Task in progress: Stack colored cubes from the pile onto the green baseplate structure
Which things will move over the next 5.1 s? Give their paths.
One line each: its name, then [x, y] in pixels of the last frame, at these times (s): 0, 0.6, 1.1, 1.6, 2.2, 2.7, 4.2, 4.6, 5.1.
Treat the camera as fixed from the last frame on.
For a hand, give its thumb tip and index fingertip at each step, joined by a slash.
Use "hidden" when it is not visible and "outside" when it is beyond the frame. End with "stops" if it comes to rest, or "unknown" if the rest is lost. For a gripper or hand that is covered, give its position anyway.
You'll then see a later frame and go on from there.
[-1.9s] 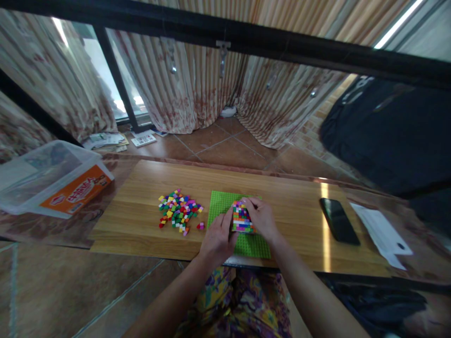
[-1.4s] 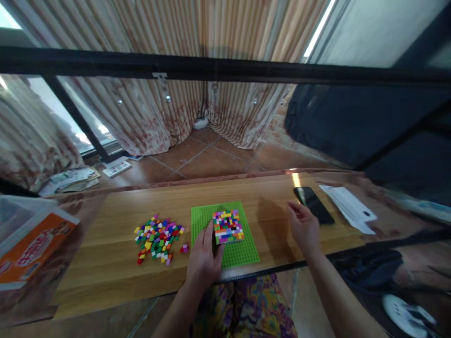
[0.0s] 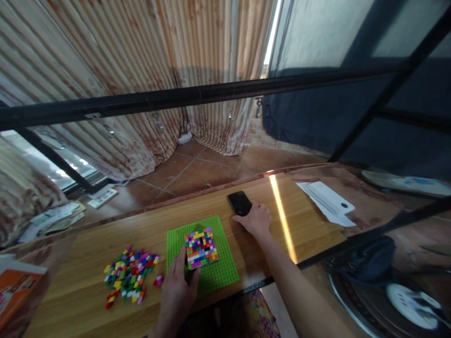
black smartphone: [242, 207] [242, 211] [245, 211] [242, 211] [245, 208] [255, 197] [251, 201] stops
left hand: [196, 266]/[186, 246] [196, 266]/[187, 245] [196, 267]/[187, 247] [196, 267]/[188, 248] [196, 268]/[188, 247] [196, 268]/[188, 246] [199, 271]/[190, 247] [161, 294]/[165, 278] [144, 310]/[143, 305]
right hand: [235, 217]/[252, 205] [236, 216]/[253, 204] [249, 214]/[252, 208] [249, 210]/[257, 205] [247, 221]/[265, 206] [254, 209]/[274, 196] [225, 226]/[224, 224] stops

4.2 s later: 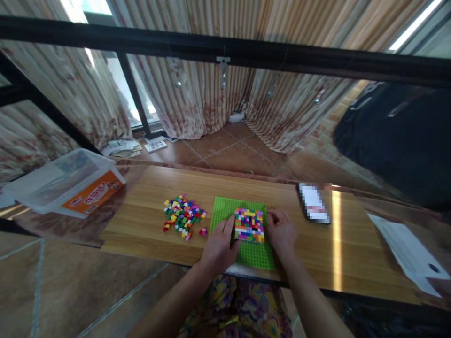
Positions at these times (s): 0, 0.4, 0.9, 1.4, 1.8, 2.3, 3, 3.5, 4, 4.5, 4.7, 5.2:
left hand: [238, 240]/[237, 216] [207, 240]/[212, 230] [189, 244]/[188, 240] [189, 234]/[191, 236] [189, 232]/[191, 234] [196, 232]/[193, 224] [173, 221]/[175, 214] [164, 222]/[163, 221] [168, 225]/[171, 222] [176, 226]/[176, 221] [174, 226]/[173, 222] [169, 223]/[171, 216]

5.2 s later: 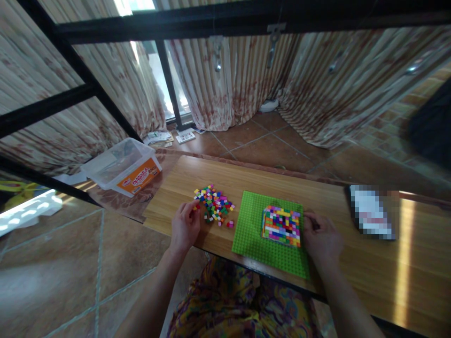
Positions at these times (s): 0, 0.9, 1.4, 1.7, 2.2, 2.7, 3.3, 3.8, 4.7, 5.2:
left hand: [198, 210]/[200, 203] [198, 209]/[199, 207] [202, 210]/[206, 208] [202, 209]/[208, 204] [199, 205]/[201, 198] [196, 196]/[200, 191] [195, 198]/[198, 191] [197, 196]/[198, 195] [210, 190]/[212, 188] [209, 189]/[211, 189]

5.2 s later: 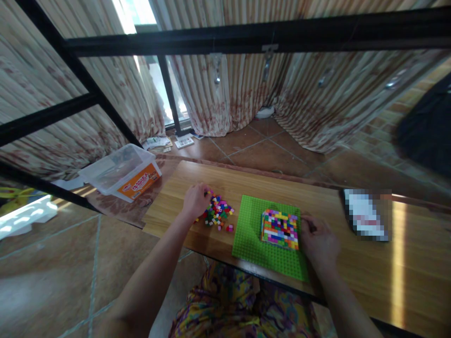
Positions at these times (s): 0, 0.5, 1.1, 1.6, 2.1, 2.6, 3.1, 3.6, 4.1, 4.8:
left hand: [209, 194]/[210, 193] [217, 203]/[216, 204] [221, 207]/[221, 206] [217, 208]/[218, 208] [209, 209]/[209, 206] [215, 209]/[214, 206] [217, 211]/[217, 205] [219, 210]/[218, 206] [217, 205]/[218, 202] [200, 203]/[201, 196]

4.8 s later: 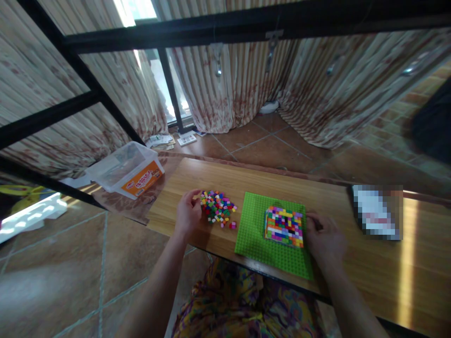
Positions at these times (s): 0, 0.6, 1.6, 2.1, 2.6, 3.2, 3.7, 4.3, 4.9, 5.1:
left hand: [202, 200]/[203, 193] [203, 203]/[208, 200] [209, 204]/[211, 203] [209, 206]/[210, 210] [208, 215]/[206, 214] [207, 198]/[212, 194] [211, 197]/[215, 200] [207, 206]/[211, 208] [209, 195]/[212, 190] [209, 196]/[212, 193]

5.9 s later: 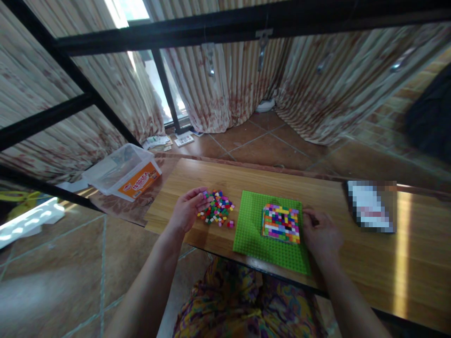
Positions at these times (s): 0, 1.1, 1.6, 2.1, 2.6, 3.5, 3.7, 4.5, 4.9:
left hand: [206, 195]/[206, 191] [203, 201]/[201, 200] [202, 204]/[209, 200] [205, 198]/[210, 195] [209, 198]/[212, 198] [206, 201]/[211, 201] stops

